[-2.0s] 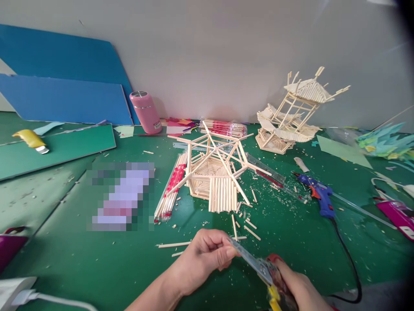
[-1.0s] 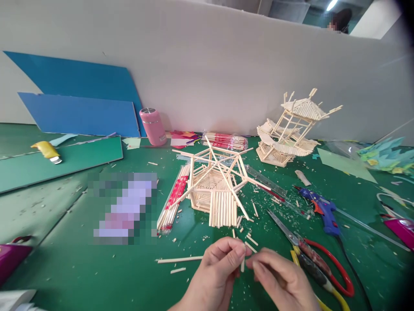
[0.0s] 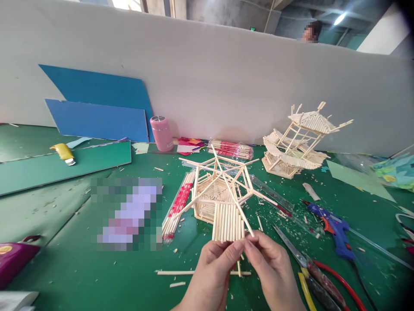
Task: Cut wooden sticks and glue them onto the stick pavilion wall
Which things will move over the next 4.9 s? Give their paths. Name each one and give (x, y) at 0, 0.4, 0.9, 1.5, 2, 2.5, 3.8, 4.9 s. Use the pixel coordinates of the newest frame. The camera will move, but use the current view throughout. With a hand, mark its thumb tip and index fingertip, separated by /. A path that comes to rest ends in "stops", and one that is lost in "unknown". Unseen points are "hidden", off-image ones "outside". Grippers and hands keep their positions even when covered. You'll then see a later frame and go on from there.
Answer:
red and yellow handled scissors: (312, 270) (312, 270) (312, 270) (312, 270) (312, 270) (312, 270) (286, 299) (273, 298)
short wooden stick: (243, 235) (243, 231) (243, 231) (243, 231) (242, 231) (242, 266) (236, 260) (233, 264)
left hand: (247, 242)/(244, 247) (236, 235)/(236, 247) (237, 233)/(238, 246) (236, 233)/(237, 245) (235, 233)/(238, 247) (248, 258)/(251, 268) (238, 259)/(241, 267) (238, 267)/(241, 270)
right hand: (244, 242)/(244, 257) (243, 240)/(242, 256) (244, 239)/(243, 257) (244, 238)/(244, 257) (244, 239)/(243, 258) (261, 275)/(260, 295) outside/(287, 281) outside/(279, 275)

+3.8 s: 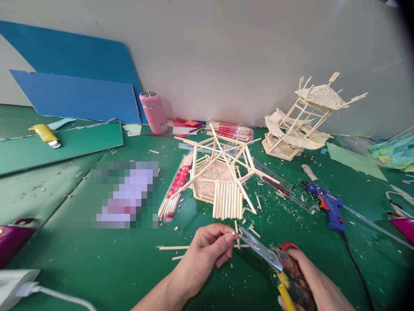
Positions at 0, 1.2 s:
red and yellow handled scissors: (280, 265) (269, 266)
right hand: (284, 290)/(282, 250) (273, 294)/(274, 246)

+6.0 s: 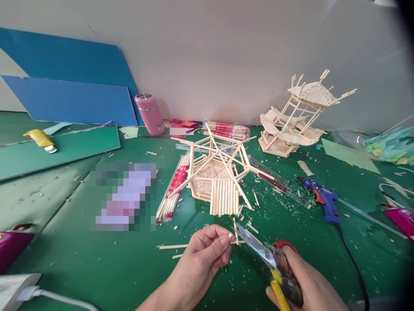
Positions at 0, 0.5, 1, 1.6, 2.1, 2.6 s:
red and yellow handled scissors: (274, 264) (270, 269) (284, 252) (298, 234) stops
short wooden stick: (231, 236) (231, 241) (250, 270) (244, 241) (247, 236) (249, 232)
left hand: (232, 236)/(233, 244) (234, 243)/(235, 253) (249, 266)/(250, 279) (248, 239)/(246, 245) unknown

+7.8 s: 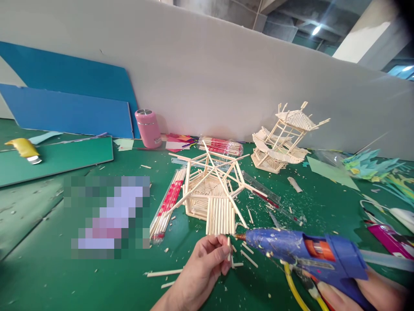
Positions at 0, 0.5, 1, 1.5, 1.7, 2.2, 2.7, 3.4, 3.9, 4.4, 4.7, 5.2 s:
blue hot glue gun: hidden (337, 219) (326, 222) (316, 224) stops
short wooden stick: (229, 247) (229, 247) (230, 246) (235, 254) (234, 253) (236, 232) (236, 227) stops
left hand: (232, 248)/(231, 251) (232, 245)/(230, 250) (233, 243)/(232, 251) (238, 241)/(236, 251) (237, 242)/(236, 250) (230, 241)/(231, 237) (231, 235)/(229, 237) (223, 229)/(224, 238) (228, 229)/(228, 241) stops

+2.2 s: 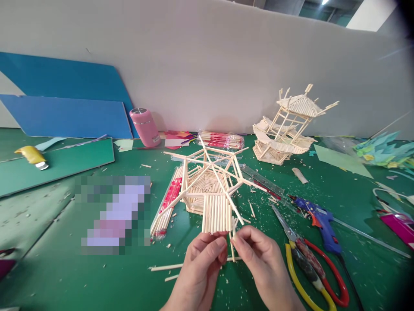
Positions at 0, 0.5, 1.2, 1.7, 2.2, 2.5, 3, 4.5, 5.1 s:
left hand: (226, 238)/(228, 234) (226, 233)/(225, 235) (219, 226)/(220, 235) (223, 227)/(223, 239) (223, 224)/(223, 234) (221, 225)/(224, 238) (222, 224)/(224, 237) (220, 224)/(226, 239) (205, 275)/(211, 280)
right hand: (233, 237)/(234, 254) (233, 235)/(235, 251) (234, 233)/(236, 246) (235, 237)/(236, 239) (234, 235)/(236, 241) (234, 233)/(235, 239) (237, 233)/(236, 234) (233, 231)/(233, 238) (269, 238)/(266, 237)

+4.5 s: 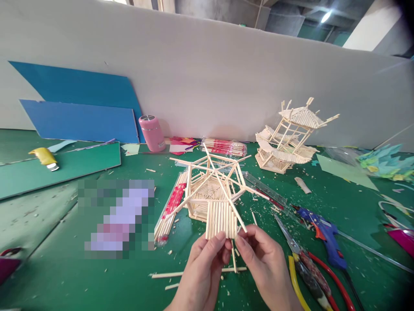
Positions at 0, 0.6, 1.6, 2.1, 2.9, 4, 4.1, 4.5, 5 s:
short wooden stick: hidden (252, 253) (253, 253) (245, 252) (250, 252) (249, 257) (248, 255) (245, 242) (240, 234)
left hand: (224, 231)/(229, 247) (208, 284)/(214, 290) (227, 281)/(231, 293) (252, 264)/(249, 282) (250, 256)/(252, 283) (252, 253)/(254, 269) (250, 248)/(252, 263) (248, 251)/(249, 251) (235, 236)/(236, 261)
right hand: (236, 240)/(237, 246) (273, 249)/(270, 248) (263, 260)/(258, 265) (244, 256)/(246, 258) (248, 263)/(247, 266) (249, 266)/(246, 280) (247, 265)/(244, 279) (247, 256)/(245, 269) (241, 246)/(241, 261)

